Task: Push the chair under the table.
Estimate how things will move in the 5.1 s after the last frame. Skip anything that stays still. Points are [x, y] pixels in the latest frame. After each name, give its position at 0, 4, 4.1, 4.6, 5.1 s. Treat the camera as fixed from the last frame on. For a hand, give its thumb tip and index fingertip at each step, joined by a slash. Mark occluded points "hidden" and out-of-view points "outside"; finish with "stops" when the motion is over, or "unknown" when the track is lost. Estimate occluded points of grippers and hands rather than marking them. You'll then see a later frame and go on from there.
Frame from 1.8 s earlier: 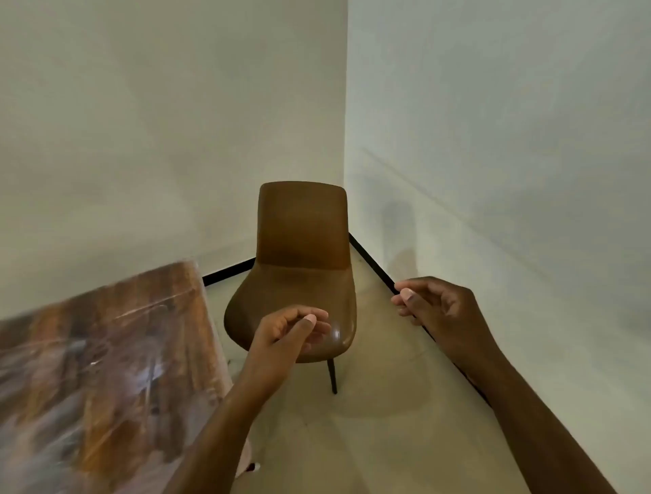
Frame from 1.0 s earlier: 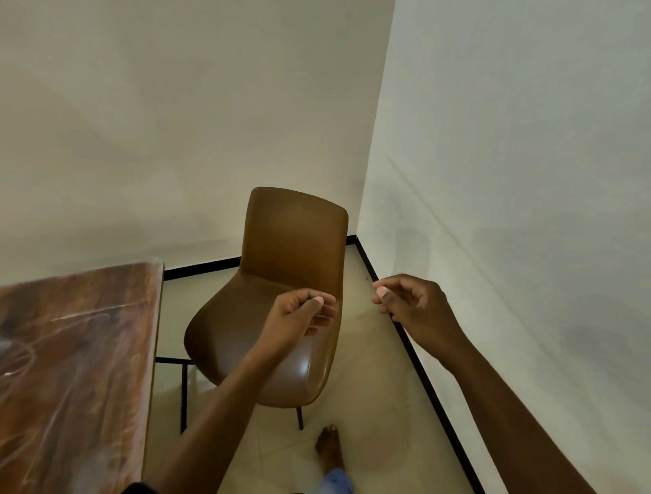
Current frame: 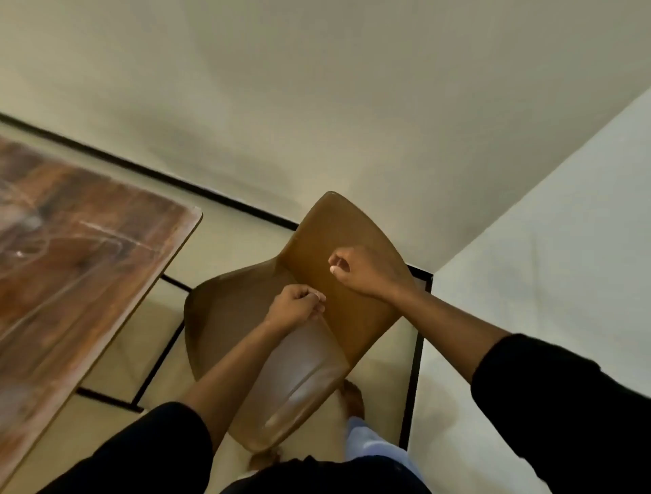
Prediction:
brown leather chair: [300, 326] [216, 379] [217, 380] [217, 377] [218, 375]
left hand: [315, 295]/[325, 303] [197, 454]/[198, 468] [201, 441]/[203, 452] [286, 406]/[250, 410] [255, 465]/[242, 415]
right hand: [331, 267]/[331, 266] [264, 321]/[269, 319] [262, 333]/[259, 326] [307, 383]/[272, 361] [305, 337]/[291, 351]

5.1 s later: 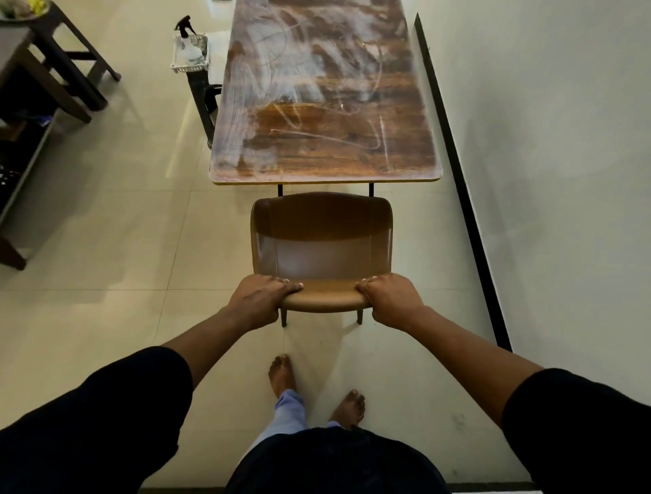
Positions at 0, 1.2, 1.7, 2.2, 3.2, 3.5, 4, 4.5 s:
brown leather chair: [321, 258] [323, 252] [323, 254] [322, 255] [319, 258] [318, 259] [304, 241] [304, 241]
left hand: [274, 306]/[302, 281] [282, 298]/[309, 272] [284, 296]/[309, 272] [280, 296]/[306, 273] [266, 303]/[296, 280] [275, 307]/[297, 280] [321, 265]/[332, 258] [419, 234]/[429, 230]
right hand: [380, 306]/[363, 299] [379, 296]/[357, 283] [380, 298]/[360, 285] [378, 302]/[361, 287] [368, 305]/[353, 296] [370, 307]/[356, 301] [362, 271]/[363, 257] [477, 243]/[467, 239]

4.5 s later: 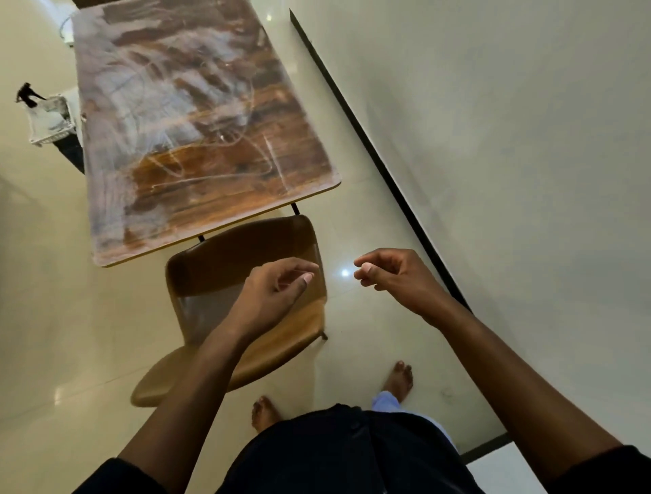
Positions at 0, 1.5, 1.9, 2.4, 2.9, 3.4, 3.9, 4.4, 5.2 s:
left hand: [308, 276]/[317, 266] [375, 72]/[382, 70] [352, 15]/[358, 12] outside outside outside outside outside outside
right hand: [367, 264]/[358, 262] [414, 61]/[410, 67] [373, 8]/[371, 15] outside outside outside outside outside outside

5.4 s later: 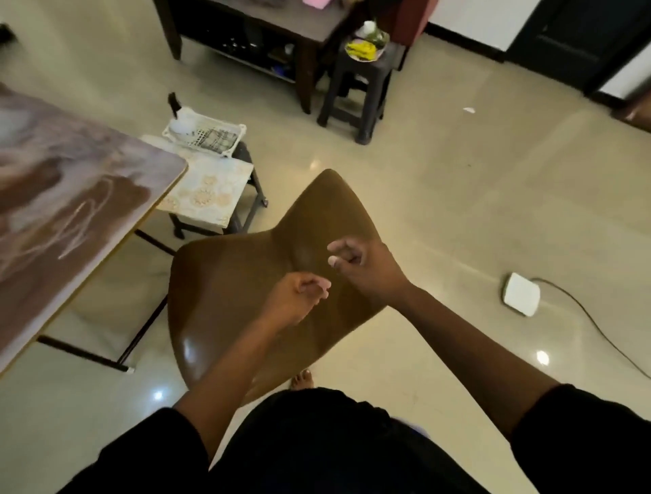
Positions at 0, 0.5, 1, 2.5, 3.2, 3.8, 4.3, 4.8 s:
brown leather chair: [277, 270] [279, 281] [288, 289] [226, 338] [205, 339] [201, 341] [198, 339] [198, 334]
left hand: [323, 283]/[332, 285] [323, 284]/[324, 286] [341, 300]/[341, 321] [225, 420]/[217, 435] [161, 436]/[156, 447] [185, 408]/[179, 424] [235, 409]/[222, 376] [234, 396]/[222, 358]
right hand: [331, 257]/[331, 250] [307, 248]/[299, 242] [305, 216]/[298, 209] [278, 267]/[281, 261] [249, 283]/[253, 280] [243, 322]/[252, 306] [282, 323]/[262, 329] [286, 313]/[270, 320]

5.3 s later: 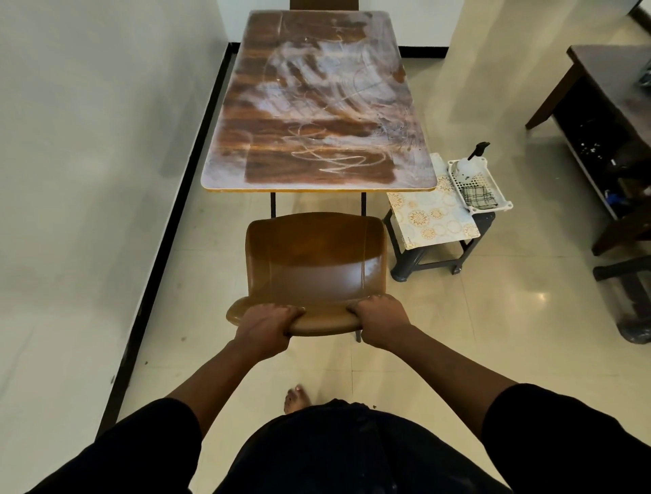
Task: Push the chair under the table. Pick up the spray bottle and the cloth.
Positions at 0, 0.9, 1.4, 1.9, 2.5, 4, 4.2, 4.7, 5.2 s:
brown leather chair: [316, 280] [399, 195] stops
left hand: [289, 327]/[305, 303] [348, 297]/[354, 291] [522, 291]/[533, 287] [618, 227]/[624, 228] [643, 153]/outside [534, 38]/[538, 33] [523, 31]/[527, 25] [499, 49]/[499, 41] [484, 70]/[479, 67]
right hand: [367, 327]/[353, 318] [381, 308]/[376, 299] [553, 299]/[543, 296] [627, 247]/[619, 244] outside/[649, 164] [542, 34]/[537, 38] [531, 22]/[527, 26] [493, 32]/[489, 39] [470, 68]/[467, 74]

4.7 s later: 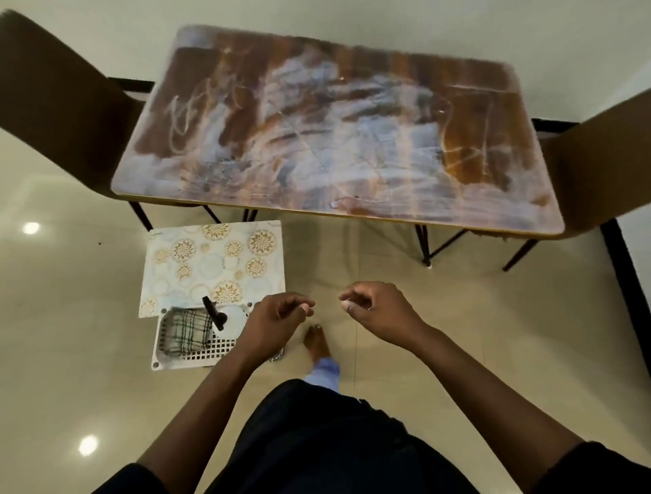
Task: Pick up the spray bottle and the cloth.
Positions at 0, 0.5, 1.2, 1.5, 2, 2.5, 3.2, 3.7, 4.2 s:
white spray bottle with black trigger: [226, 319] [226, 319] [226, 319] [224, 321] [225, 321] [207, 315] [206, 335] [217, 353] [219, 347]
left hand: [303, 307]/[314, 306] [240, 256]/[249, 250] [199, 334]/[201, 325] [205, 335]/[201, 328] [211, 342]/[190, 338] [221, 329]/[184, 313] [212, 328]/[180, 314] [228, 322]/[216, 326] [220, 333]/[198, 328]
right hand: [345, 304]/[340, 301] [282, 259]/[277, 258] [230, 310]/[214, 292] [224, 329]/[210, 298] [219, 327]/[208, 304] [194, 324]/[185, 303] [210, 334]/[189, 335] [205, 318]/[196, 318] [203, 330]/[195, 333]

